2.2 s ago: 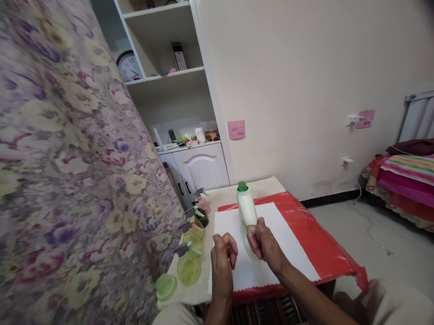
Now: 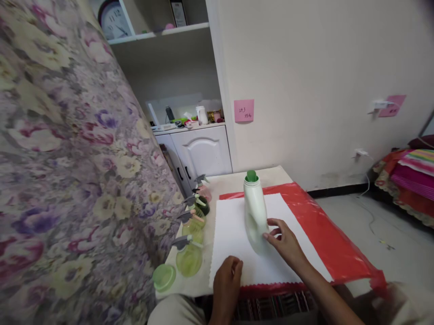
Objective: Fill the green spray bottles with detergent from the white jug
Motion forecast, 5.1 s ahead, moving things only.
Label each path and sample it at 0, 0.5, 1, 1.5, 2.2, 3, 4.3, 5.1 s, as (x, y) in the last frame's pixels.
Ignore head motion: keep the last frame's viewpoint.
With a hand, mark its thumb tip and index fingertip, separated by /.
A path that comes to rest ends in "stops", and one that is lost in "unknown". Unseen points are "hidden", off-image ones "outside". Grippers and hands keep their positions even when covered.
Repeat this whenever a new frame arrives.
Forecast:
green spray bottle: (189, 259) (189, 259) (189, 259) (194, 258) (260, 296) (268, 293) (279, 311) (270, 303)
grey and green spray head: (184, 241) (184, 241) (184, 241) (188, 239) (244, 250) (249, 253) (254, 261) (239, 251)
left hand: (240, 262)/(242, 270) (241, 277)/(244, 275) (190, 256)/(176, 251) (194, 247)/(188, 247) (250, 266)/(253, 262) (263, 269)/(259, 260) (262, 274)/(268, 262) (247, 260)/(241, 251)
right hand: (267, 233)/(268, 223) (257, 231)/(259, 229) (258, 233)/(263, 233) (268, 240)/(268, 234) outside/(247, 258) outside/(256, 258) outside/(256, 273) outside/(257, 280)

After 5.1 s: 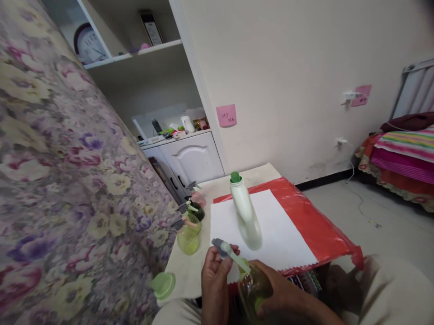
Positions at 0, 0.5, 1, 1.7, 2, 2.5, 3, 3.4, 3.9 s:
white detergent jug: (245, 212) (245, 212) (245, 212) (245, 212) (245, 212) (245, 212) (246, 211) (268, 202) (287, 216)
green spray bottle: (255, 290) (258, 279) (258, 273) (251, 261) (234, 256) stops
grey and green spray head: (224, 248) (192, 237) (221, 226) stops
left hand: (230, 255)/(227, 248) (202, 233)/(198, 225) (216, 230)/(216, 227) (226, 243)/(228, 237) (225, 255)/(227, 244) (237, 271)/(225, 244) (236, 278)/(227, 247) (237, 275)/(225, 246) (238, 270)/(224, 243)
right hand: (261, 324)/(245, 272) (260, 305)/(250, 263) (261, 300)/(249, 260) (250, 284)/(248, 246) (234, 272)/(236, 240) (254, 252)/(255, 241) (241, 215)/(247, 222) (268, 205)/(277, 213) (288, 219)/(297, 225)

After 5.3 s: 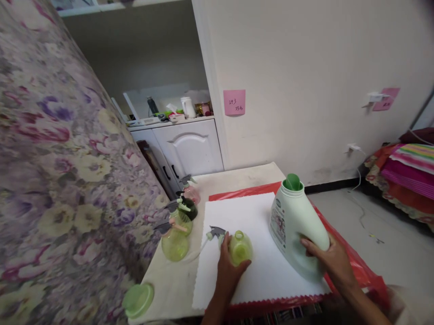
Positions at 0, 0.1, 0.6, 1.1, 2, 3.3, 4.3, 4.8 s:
white detergent jug: (298, 229) (298, 230) (298, 228) (319, 253) (311, 258) (308, 253) stops
green spray bottle: (240, 250) (240, 249) (238, 247) (235, 252) (233, 252) stops
left hand: (246, 261)/(228, 234) (246, 261)/(229, 233) (244, 249)/(238, 229) (237, 243)/(236, 228) (240, 243)/(240, 231) (240, 240)/(242, 234) stops
right hand: (302, 239)/(308, 239) (302, 240)/(310, 244) (305, 229)/(316, 243) (318, 243)/(317, 233) (298, 259)/(286, 236) (288, 253)/(281, 231) stops

